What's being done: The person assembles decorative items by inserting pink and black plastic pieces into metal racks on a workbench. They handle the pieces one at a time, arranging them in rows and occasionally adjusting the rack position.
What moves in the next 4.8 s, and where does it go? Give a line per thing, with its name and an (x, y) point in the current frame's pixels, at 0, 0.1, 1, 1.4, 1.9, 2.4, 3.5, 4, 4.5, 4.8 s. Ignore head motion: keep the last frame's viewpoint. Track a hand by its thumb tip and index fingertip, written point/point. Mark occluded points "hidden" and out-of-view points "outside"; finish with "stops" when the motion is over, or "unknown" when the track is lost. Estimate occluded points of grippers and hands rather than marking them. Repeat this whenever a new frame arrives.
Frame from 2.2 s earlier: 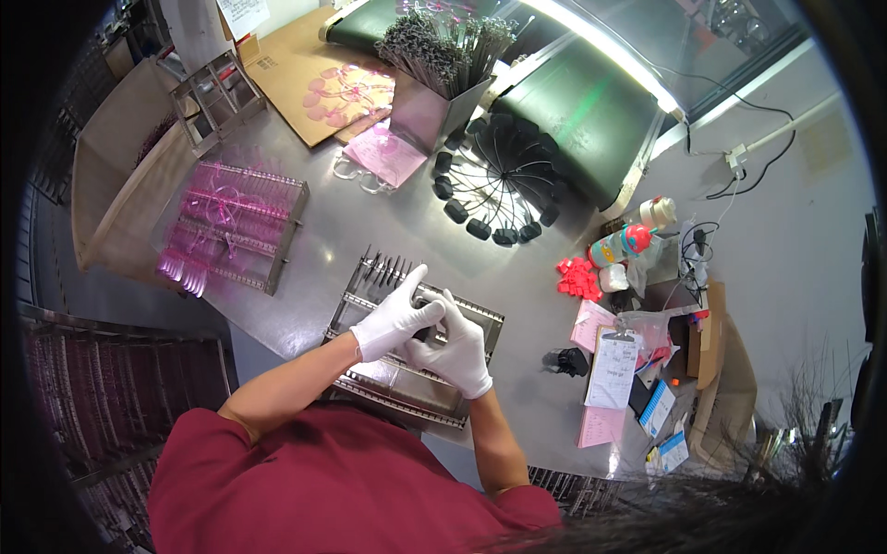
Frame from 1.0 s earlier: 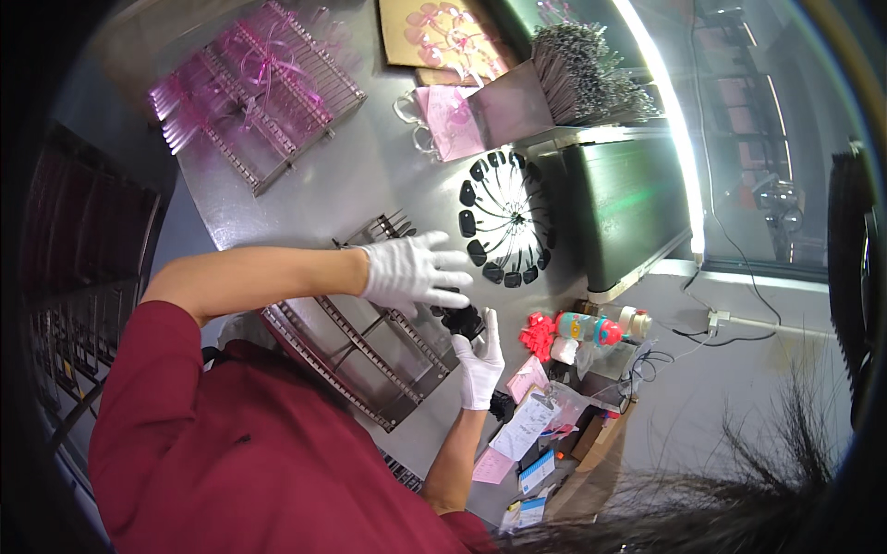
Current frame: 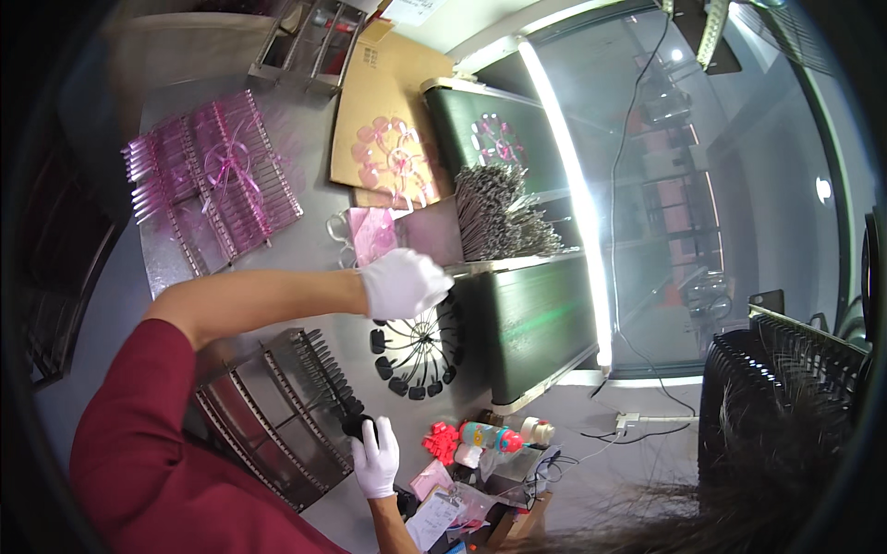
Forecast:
metal rack with black lenses: (277, 418) (277, 418) (306, 437) (297, 489) (297, 491) (305, 494) (307, 486) (313, 485) (309, 476) (308, 468)
thin metal rod: hidden hidden (339, 318) (323, 340) (310, 329) (299, 334) (288, 383) (287, 380) (294, 372) (285, 365)
stack of black lenses: (352, 415) (352, 415) (352, 415) (375, 518) (370, 505) (371, 497) (370, 485) (372, 485) (375, 479) (372, 464)
left hand: (434, 298)/(435, 287) (474, 260)/(473, 251) (350, 313)/(363, 307) (341, 311)/(342, 302) (320, 313)/(314, 305) (302, 317)/(300, 318) (292, 381)/(292, 378) (272, 317)/(269, 319) (278, 308)/(276, 315) (267, 308)/(265, 312)
right hand: (350, 437)/(363, 418) (353, 439)/(366, 421) (271, 488)/(282, 494) (261, 537)/(273, 553) (275, 545)/outside (286, 552)/outside (291, 553)/outside (298, 549)/outside (296, 540)/(313, 550) (294, 536)/(314, 545)

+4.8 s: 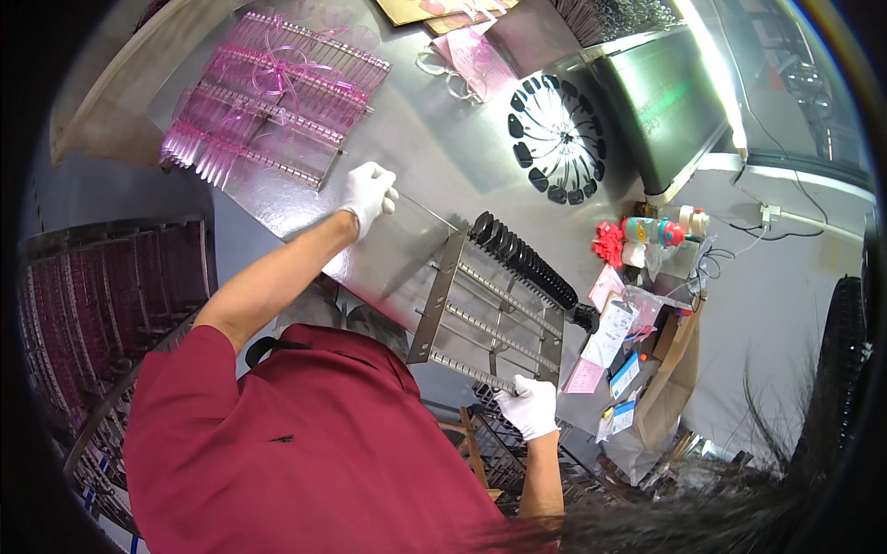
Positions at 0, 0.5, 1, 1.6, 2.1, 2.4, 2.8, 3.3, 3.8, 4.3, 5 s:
metal rack with black lenses: (493, 313) (478, 304) (485, 311) (484, 309) (491, 312) (491, 314) (463, 278) (455, 278) (457, 279) (456, 263) (455, 260)
thin metal rod: (441, 217) (426, 206) (428, 212) (431, 210) (443, 210) (444, 217) (490, 231) hidden hidden hidden hidden
wheel of black lenses: (560, 138) (560, 138) (560, 138) (560, 138) (560, 138) (560, 138) (560, 138) (556, 143) (577, 202) (544, 272) (534, 269)
stack of black lenses: (557, 288) (551, 273) (554, 281) (556, 278) (562, 289) (561, 289) (552, 263) (540, 267) (540, 267) hidden hidden
left hand: (398, 173)/(398, 178) (383, 165)/(384, 166) (374, 163)/(374, 165) (380, 162)/(380, 175) (391, 159)/(386, 173) (393, 168)/(387, 180) (437, 183)/(430, 194) (420, 203)/(421, 179) (436, 198)/(430, 191) (448, 216)/(444, 210) (186, 74)/(211, 67)
right hand: (493, 392)/(514, 395) (476, 383)/(494, 384) (485, 385)/(502, 388) (483, 378)/(500, 387) (489, 389)/(506, 392) (490, 393)/(507, 392) (451, 360)/(464, 358) (577, 188)/(582, 205) (580, 246)/(581, 247) (549, 296)/(554, 295) outside

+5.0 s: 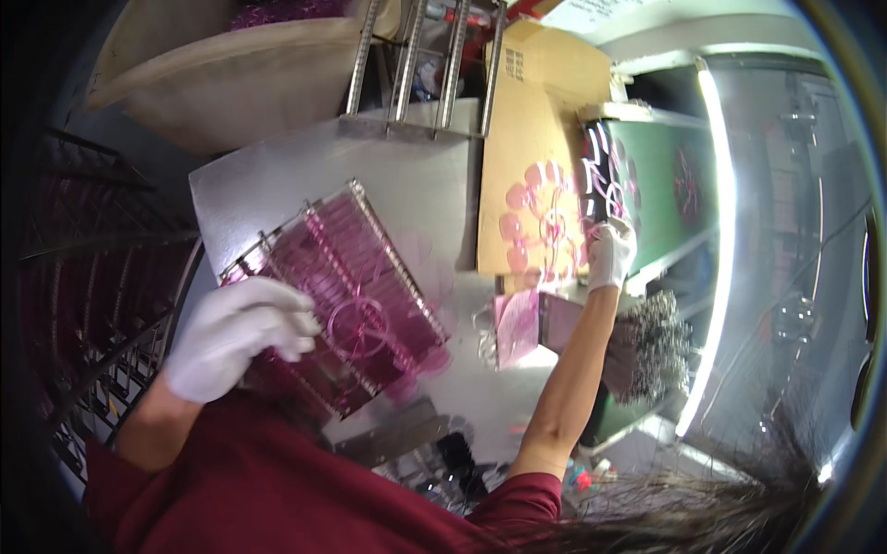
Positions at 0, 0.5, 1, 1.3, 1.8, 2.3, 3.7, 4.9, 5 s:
pink lens wheel with spokes: (610, 194) (133, 311) (158, 355) (235, 448) outside outside (203, 513) hidden hidden
pink lens wheel with spokes: (359, 328) (353, 331) (309, 404) (269, 414) (291, 536) outside (231, 505) hidden hidden
stack of pink lenses: hidden hidden hidden hidden outside outside outside (298, 501) (302, 491)
left hand: (267, 309)/(297, 302) (179, 354)/(214, 232) (198, 413)/(200, 289) (238, 492)/(267, 386) outside outside (200, 501)/(239, 502) unknown
right hand: (598, 230)/(603, 223) (421, 407)/(438, 392) (302, 437)/(321, 397) (275, 476)/(277, 453) outside outside outside (265, 481)/(287, 481) (268, 480)/(292, 469)

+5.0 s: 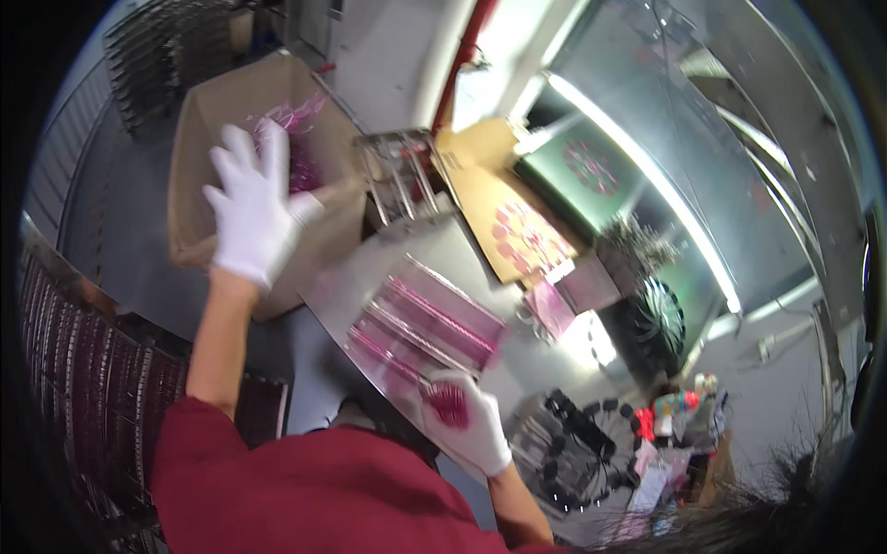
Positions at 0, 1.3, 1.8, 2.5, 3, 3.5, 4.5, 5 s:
stack of pink lenses: (446, 402) (464, 431) (325, 371) (385, 402) (478, 414) (423, 401) (426, 398) (440, 408)
left hand: (323, 215)/(300, 134) (458, 448)/(486, 419) (337, 354)/(354, 345) (403, 420)/(393, 365) (483, 439)/(459, 384) (413, 377)/(422, 356) (408, 396)/(424, 370) (415, 407)/(437, 375)
right hand: (421, 411)/(435, 379) (429, 458)/(450, 425) (408, 393)/(418, 372) (417, 435)/(438, 393) (453, 444)/(473, 417) (429, 408)/(436, 388) (423, 407)/(434, 387) (450, 430)/(460, 399)

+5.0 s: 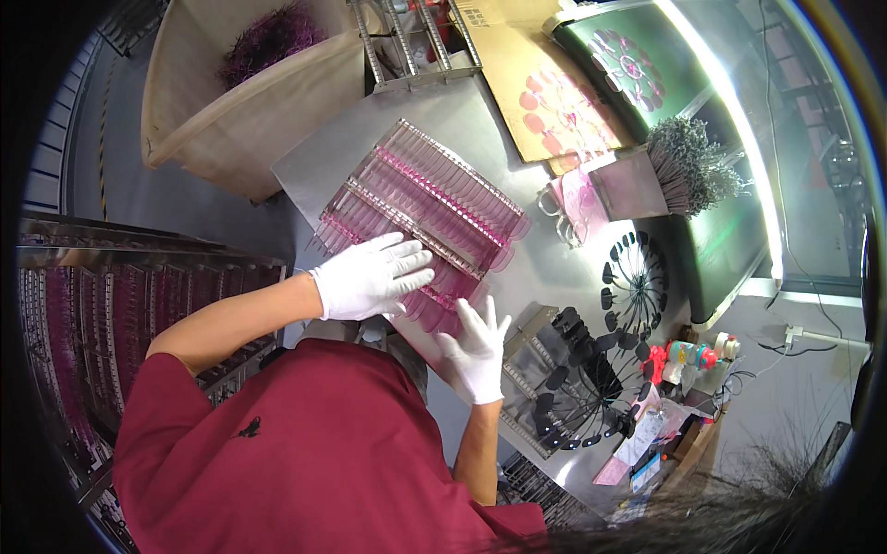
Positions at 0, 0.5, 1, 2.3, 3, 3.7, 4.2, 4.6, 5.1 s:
metal rack with pink lenses: (420, 224) (420, 224) (420, 224) (431, 222) (418, 232) (423, 212) (479, 248) (502, 238) (506, 231)
thin metal rod: hidden hidden hidden hidden hidden hidden (307, 137) (328, 138) (311, 200)
left hand: (399, 309)/(429, 272) (434, 343)/(472, 322) (426, 339)/(452, 330) (353, 277)/(381, 239) (683, 158)/(675, 155) (696, 142)/(694, 133) (278, 46)/(285, 52) (279, 67)/(288, 73) (252, 168)/(256, 175)
right hand: (441, 338)/(457, 302) (464, 331)/(466, 335) (509, 364)/(497, 376) (436, 289)/(445, 293) (452, 333)/(462, 314) (476, 305)/(479, 304) (519, 316)/(525, 307) (554, 293)/(554, 286) (562, 303)/(558, 296)

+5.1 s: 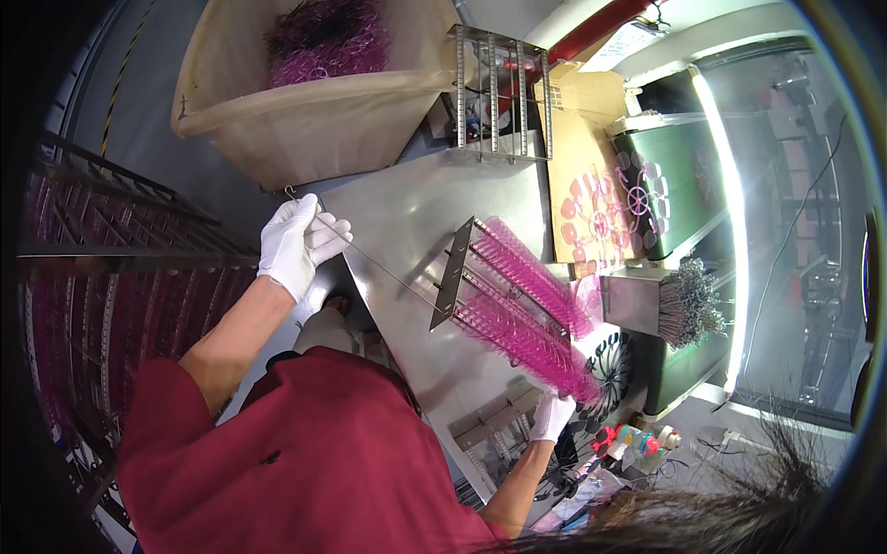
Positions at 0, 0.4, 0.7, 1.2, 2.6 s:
metal rack with pink lenses: (513, 307) (520, 301) (525, 302) (526, 298) (452, 298)
thin metal rod: (367, 256) (385, 258) (414, 279) (443, 295) hidden
left hand: (309, 197)/(312, 207) (347, 220)/(361, 220) (375, 240)/(391, 239) (434, 261)/(421, 295) (369, 266)/(373, 263)
right hand: (548, 386)/(547, 379) (558, 382)/(552, 385) (566, 377)/(560, 378) (568, 372)/(562, 380) (487, 381)/(495, 370)

